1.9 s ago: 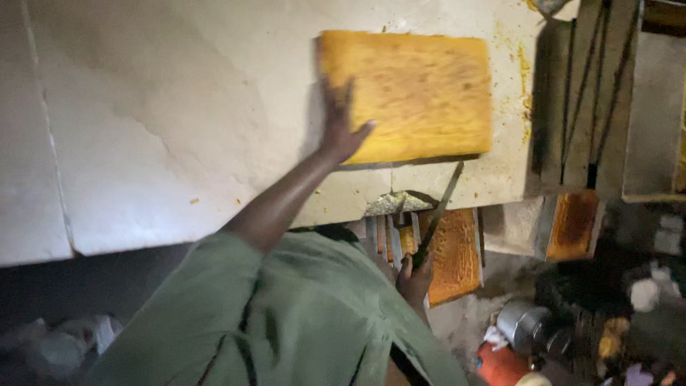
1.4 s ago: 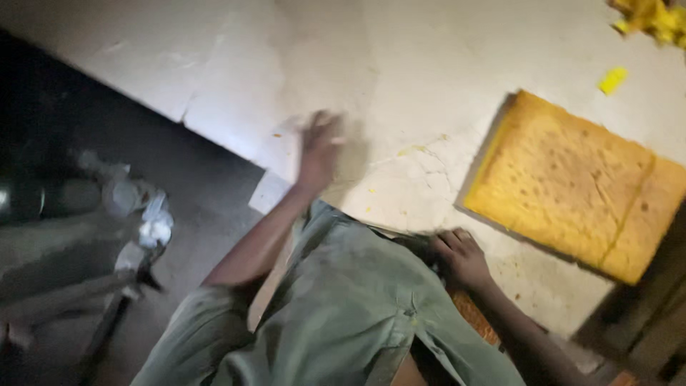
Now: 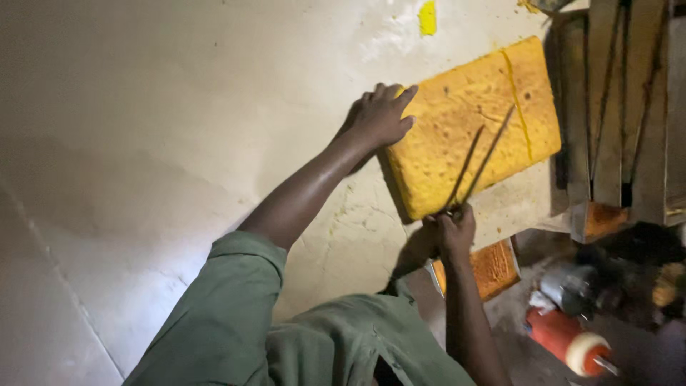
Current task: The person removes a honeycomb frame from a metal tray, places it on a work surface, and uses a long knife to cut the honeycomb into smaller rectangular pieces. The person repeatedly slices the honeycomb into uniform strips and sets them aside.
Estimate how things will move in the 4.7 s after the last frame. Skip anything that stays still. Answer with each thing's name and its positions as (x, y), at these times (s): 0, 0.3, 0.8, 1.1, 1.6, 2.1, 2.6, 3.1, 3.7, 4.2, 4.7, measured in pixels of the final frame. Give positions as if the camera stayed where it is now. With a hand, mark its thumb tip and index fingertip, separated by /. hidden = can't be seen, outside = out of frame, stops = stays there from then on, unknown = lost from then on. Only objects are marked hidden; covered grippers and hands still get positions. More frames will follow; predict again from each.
long knife: (485, 163) (432, 158) (361, 232) (341, 251) (343, 266) (368, 241) (374, 244) (269, 201) (270, 227) (268, 242) (283, 292)
rectangular yellow cake strip: (416, 152) (357, 207) (285, 276) (272, 294) (273, 289) (271, 288) (253, 273) (234, 247) (236, 252) (232, 247) (239, 267)
short yellow cake trimming: hidden hidden hidden hidden hidden (336, 245) (353, 149) (353, 149) (353, 149) hidden hidden
left hand: (414, 123)/(417, 86) (317, 203)/(297, 173) (338, 285)/(322, 241) (330, 301)/(321, 248) (337, 270)/(322, 240) (349, 306)/(352, 281) (315, 251)/(319, 223) (254, 205)/(244, 170) (259, 213)/(246, 178) (261, 271)/(249, 244) (260, 263)/(249, 235)
right hand: (442, 215)/(449, 204) (415, 227)/(415, 221) (378, 290)/(379, 267) (358, 319)/(368, 295) (367, 330)/(371, 302) (368, 306)/(375, 291) (385, 307)/(397, 287) (287, 269)/(295, 236) (279, 289)/(288, 263) (278, 301)/(284, 280) (297, 350)/(302, 323)

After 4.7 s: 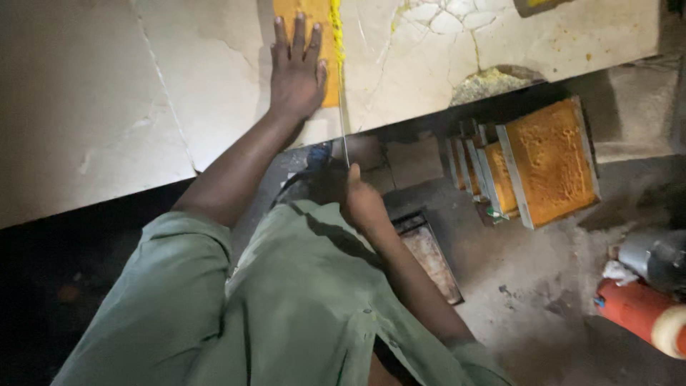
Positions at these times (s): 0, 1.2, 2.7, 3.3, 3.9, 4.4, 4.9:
long knife: (343, 123) outside (411, 80) (406, 85) (400, 76) (406, 104) (410, 108)
rectangular yellow cake strip: (308, 45) outside (349, 84) stops
left hand: (326, 60)/(318, 18) outside (406, 71)/(393, 43) (402, 72)/(388, 39) (398, 75)/(384, 40) (395, 75)/(379, 43) (391, 76)/(375, 39)
right hand: (352, 190)/(359, 163) outside (416, 156)/(434, 115) (414, 155)/(429, 117) (412, 153)/(424, 115) (423, 173)/(433, 154) (417, 192)/(430, 136)

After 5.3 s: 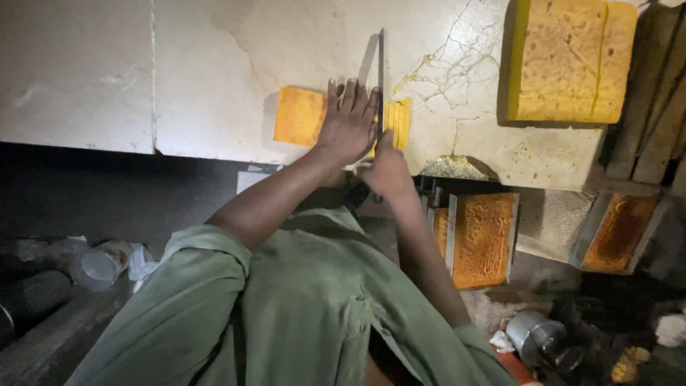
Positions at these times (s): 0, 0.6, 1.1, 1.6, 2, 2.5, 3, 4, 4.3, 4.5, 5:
long knife: (381, 94) (376, 96) (373, 94) (371, 106) (367, 153) (365, 157) (358, 126) (353, 92) (355, 156) (349, 106) (345, 139)
left hand: (376, 124)/(374, 87) (372, 127)/(369, 88) (369, 123)/(364, 87) (362, 121)/(358, 88) (361, 128)/(357, 91) (357, 126)/(353, 89) (352, 123)/(348, 87) (344, 120)/(340, 83) (343, 124)/(338, 87) stops
right hand: (362, 169)/(391, 132) (359, 176)/(385, 143) (353, 173)/(378, 142) (351, 180)/(373, 152) (354, 234)/(380, 195) (343, 231)/(370, 193) (341, 202)/(368, 167) (333, 164)/(355, 136) (345, 228)/(368, 192) (334, 181)/(355, 152) (343, 205)/(360, 169)

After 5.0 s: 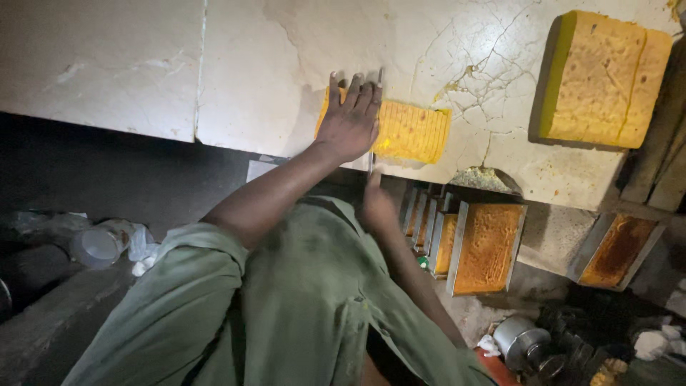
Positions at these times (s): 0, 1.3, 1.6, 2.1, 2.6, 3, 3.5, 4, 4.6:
long knife: (374, 139) (369, 121) (369, 92) (369, 90) (362, 107) (358, 161) (352, 139) (352, 82) (347, 83)
left hand: (375, 123)/(375, 86) (364, 119)/(364, 81) (361, 117)/(364, 78) (357, 116)/(359, 79) (354, 117)/(355, 78) (354, 119)/(352, 83) (347, 115)/(348, 74) (341, 110)/(343, 71) (335, 109)/(339, 70)
right hand: (366, 205)/(386, 171) (357, 188)/(379, 156) (346, 174)/(374, 143) (347, 163)/(377, 127) (343, 186)/(373, 151) (338, 224)/(356, 193) (335, 213)/(356, 171) (335, 166)/(355, 139) (327, 169)/(356, 132)

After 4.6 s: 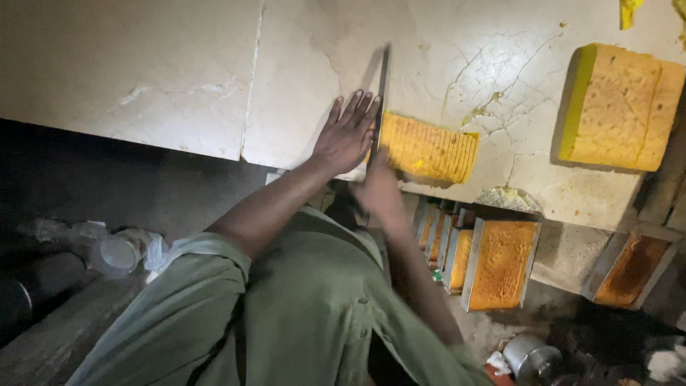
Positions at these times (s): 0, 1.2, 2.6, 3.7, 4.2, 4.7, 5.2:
long knife: (381, 107) (382, 102) (465, 72) (501, 88) stops
rectangular yellow cake strip: (419, 147) (418, 146) (392, 112) (377, 47) (380, 52) stops
left hand: (370, 132)/(375, 96) (355, 120)/(348, 91) (342, 137)/(339, 88) (326, 51)/(316, 20) (338, 63)/(334, 39) (352, 70)/(347, 55) (358, 76)/(372, 58)
right hand: (358, 188)/(387, 153) (358, 181)/(379, 160) (438, 142)/(442, 132) (456, 145)/(459, 139) stops

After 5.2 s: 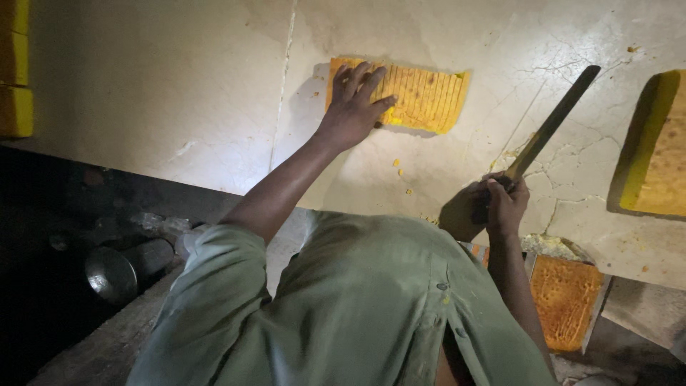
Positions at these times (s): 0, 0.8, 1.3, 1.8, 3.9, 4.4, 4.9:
long knife: (550, 127) (546, 127) (548, 126) (545, 127) outside (606, 82) (469, 241)
left hand: (380, 117)/(394, 100) (401, 111)/(404, 93) (417, 116)/(410, 105) (424, 119)/(439, 99) unknown
right hand: (492, 182)/(493, 178) (490, 183)/(496, 178) (491, 184)/(495, 178) (490, 184)/(495, 179) outside (559, 141)/(557, 142) (469, 262)/(480, 249)

